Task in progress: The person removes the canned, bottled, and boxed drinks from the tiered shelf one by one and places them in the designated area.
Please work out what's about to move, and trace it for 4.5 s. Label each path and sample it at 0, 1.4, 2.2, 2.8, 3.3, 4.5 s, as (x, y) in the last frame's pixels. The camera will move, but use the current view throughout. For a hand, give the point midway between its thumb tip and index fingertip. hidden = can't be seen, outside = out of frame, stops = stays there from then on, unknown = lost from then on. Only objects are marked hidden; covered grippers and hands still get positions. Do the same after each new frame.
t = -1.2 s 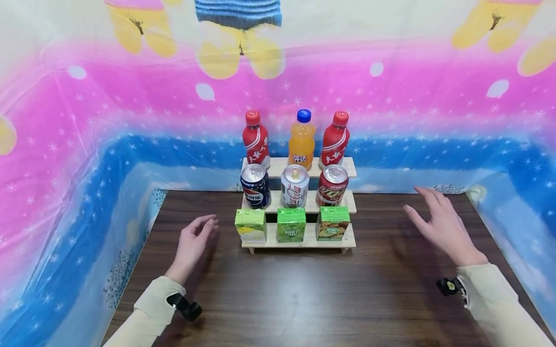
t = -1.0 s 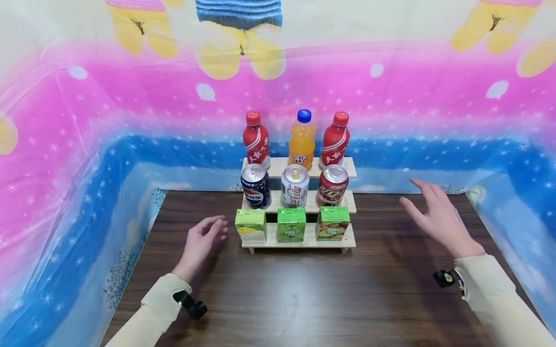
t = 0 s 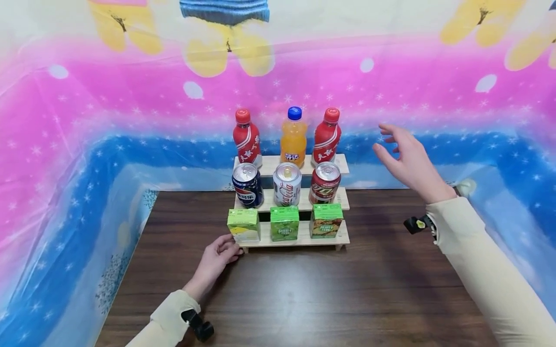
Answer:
red plastic bottle with white lettering: (326, 141) (326, 141) (339, 142) (380, 154) (410, 169) (443, 185)
right hand: (365, 139) (319, 123) (333, 125) (375, 135) (404, 151) (437, 168)

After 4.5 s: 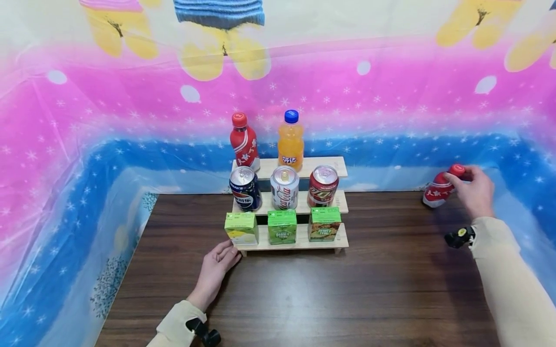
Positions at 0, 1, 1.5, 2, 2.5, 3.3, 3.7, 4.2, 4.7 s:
right hand: (438, 170) (449, 167) (445, 166) (416, 162) (385, 159) (346, 142) (325, 136) (304, 128) (292, 124)

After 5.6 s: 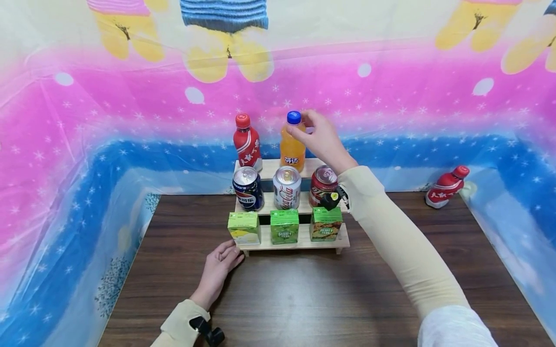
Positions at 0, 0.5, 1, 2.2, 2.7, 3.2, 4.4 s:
orange Fanta bottle with blue cap: (293, 145) (293, 145) (305, 142) (388, 147) (406, 159) (415, 168) (414, 186)
right hand: (284, 125) (285, 125) (301, 120) (384, 125) (404, 139) (413, 150) (410, 170)

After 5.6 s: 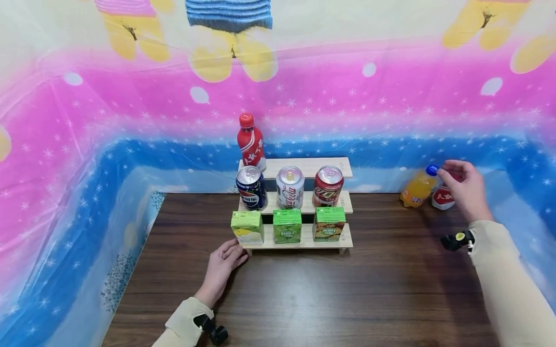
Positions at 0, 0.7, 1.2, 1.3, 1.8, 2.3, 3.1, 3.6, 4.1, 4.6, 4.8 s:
right hand: (428, 167) (413, 166) (391, 163) (386, 161) (356, 148) (325, 134) (281, 123) (258, 124) (243, 125) stops

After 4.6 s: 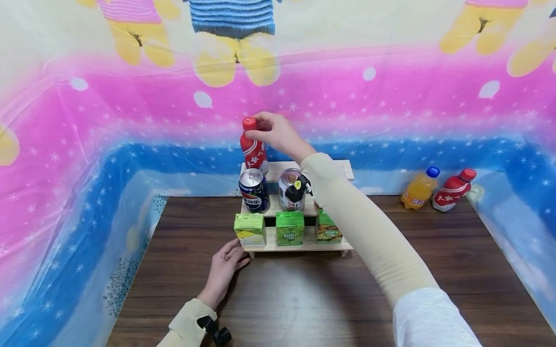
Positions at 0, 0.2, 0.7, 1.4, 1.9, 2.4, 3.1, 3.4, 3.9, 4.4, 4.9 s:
red plastic bottle with white lettering: (254, 148) (254, 148) (265, 141) (310, 131) (348, 132) (378, 144) (393, 167) (394, 180) (395, 191) (393, 190) (389, 189)
right hand: (242, 130) (242, 130) (256, 119) (301, 107) (341, 107) (373, 121) (389, 151) (391, 162) (392, 173) (388, 174) (385, 173)

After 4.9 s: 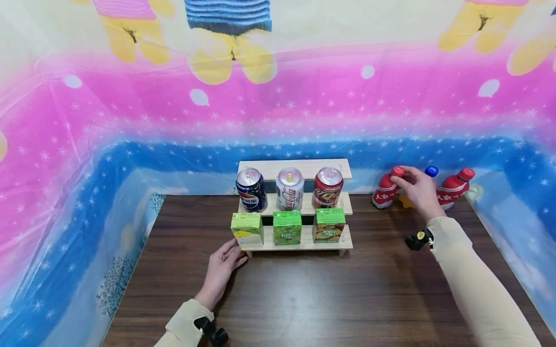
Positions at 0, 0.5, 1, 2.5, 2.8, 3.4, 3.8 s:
dark red soda can: (328, 188) (328, 188) (328, 188) (328, 187) (328, 187) (335, 186) (351, 184)
left hand: (237, 239) (236, 239) (224, 209) (237, 200) stops
right hand: (383, 172) (389, 169) (391, 153) (320, 179) (321, 180) (328, 177) (344, 176)

